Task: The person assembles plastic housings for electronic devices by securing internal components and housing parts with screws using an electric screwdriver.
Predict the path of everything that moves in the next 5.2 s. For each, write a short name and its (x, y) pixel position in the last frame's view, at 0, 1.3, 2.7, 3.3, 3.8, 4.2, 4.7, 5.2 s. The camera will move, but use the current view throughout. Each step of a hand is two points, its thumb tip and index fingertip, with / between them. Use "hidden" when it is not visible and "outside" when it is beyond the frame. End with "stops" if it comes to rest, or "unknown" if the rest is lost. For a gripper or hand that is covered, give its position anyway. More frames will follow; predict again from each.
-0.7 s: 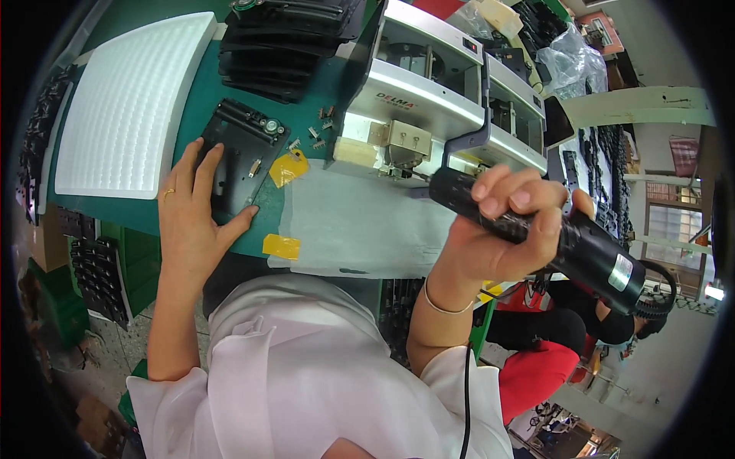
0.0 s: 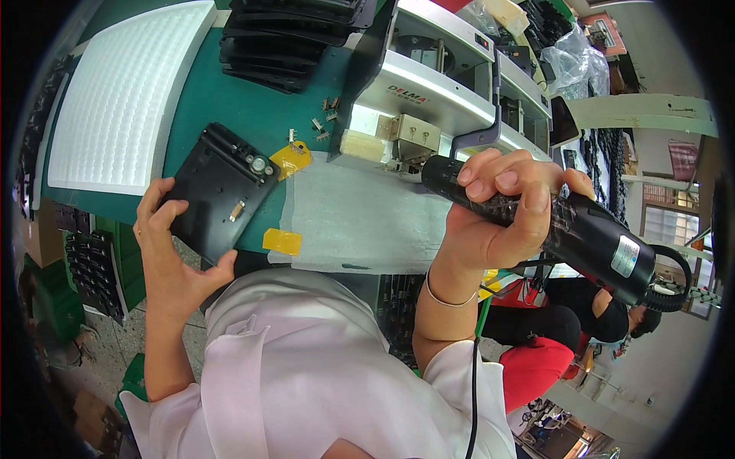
black plastic housing: (220, 193) (283, 226) hidden outside outside outside outside outside
black electric screwdriver: (546, 226) (521, 257) (528, 252) (523, 257) (526, 260) (563, 257) (535, 258) (501, 242)
left hand: (220, 254)/(183, 205) (267, 281)/(259, 227) outside outside outside (288, 4)/outside (251, 64)/(212, 2) (207, 219)/(176, 185)
right hand: (544, 197)/(578, 162) (539, 243)/(566, 210) (525, 236)/(545, 213) (516, 240)/(535, 222) (519, 242)/(536, 224) (575, 247)/(596, 226) (543, 243)/(561, 221) (502, 222)/(524, 202)

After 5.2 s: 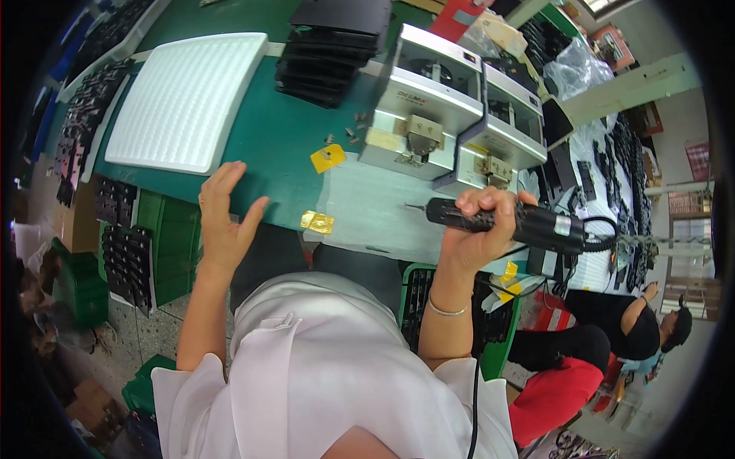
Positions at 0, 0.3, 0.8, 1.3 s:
black electric screwdriver: (509, 223) (525, 238) (514, 208) (471, 187)
white ridged plastic tray: (186, 101) (186, 101) (190, 98) (158, 113)
left hand: (260, 199)/(240, 164) (208, 156)/(166, 128) (191, 174)/(187, 157) (185, 223)/(181, 209)
right hand: (506, 201)/(527, 188) (533, 222)/(545, 206) (522, 189)/(530, 171) (514, 164)/(483, 156)

